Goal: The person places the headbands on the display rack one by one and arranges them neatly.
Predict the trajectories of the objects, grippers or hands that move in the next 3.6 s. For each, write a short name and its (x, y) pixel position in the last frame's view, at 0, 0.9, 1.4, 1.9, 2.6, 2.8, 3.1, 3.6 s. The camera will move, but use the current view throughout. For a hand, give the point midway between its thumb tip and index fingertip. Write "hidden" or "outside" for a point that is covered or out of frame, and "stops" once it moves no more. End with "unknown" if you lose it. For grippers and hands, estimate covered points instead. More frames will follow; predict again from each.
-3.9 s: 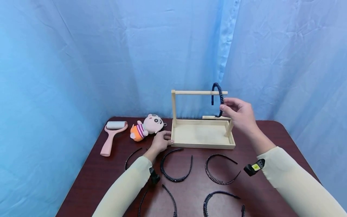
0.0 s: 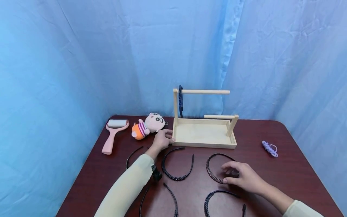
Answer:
pink beaded headband: (212, 176) (212, 176) (211, 174) (216, 164) (240, 124) (247, 107) (248, 94) (229, 93)
right hand: (224, 173) (220, 177) (220, 179) (224, 170) (245, 136) (250, 122) (249, 108) (230, 105)

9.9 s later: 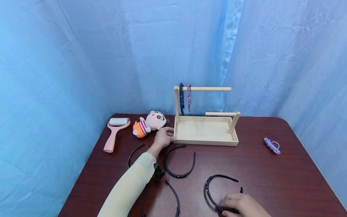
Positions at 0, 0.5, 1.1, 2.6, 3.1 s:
dark beaded toothed headband: (210, 197) (228, 167) (243, 129) (222, 89) (204, 91)
right hand: (222, 208) (234, 175) (249, 140) (225, 97) (206, 96)

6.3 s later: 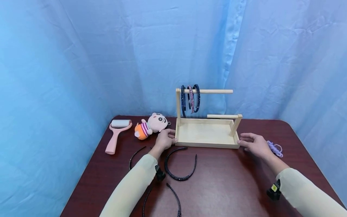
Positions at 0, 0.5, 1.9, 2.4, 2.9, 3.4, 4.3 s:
gold beaded headband: (130, 164) (130, 164) (130, 164) (130, 164) (144, 175) (148, 172) (157, 151)
left hand: (179, 135) (179, 135) (145, 153) (136, 161) (137, 164) (139, 170) (153, 159)

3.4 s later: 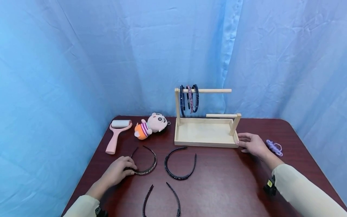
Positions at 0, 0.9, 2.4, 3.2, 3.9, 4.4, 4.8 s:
gold beaded headband: (147, 172) (156, 150) (213, 118) (235, 120) stops
left hand: (139, 169) (153, 158) (215, 126) (236, 126) (237, 127) (238, 125) (226, 125)

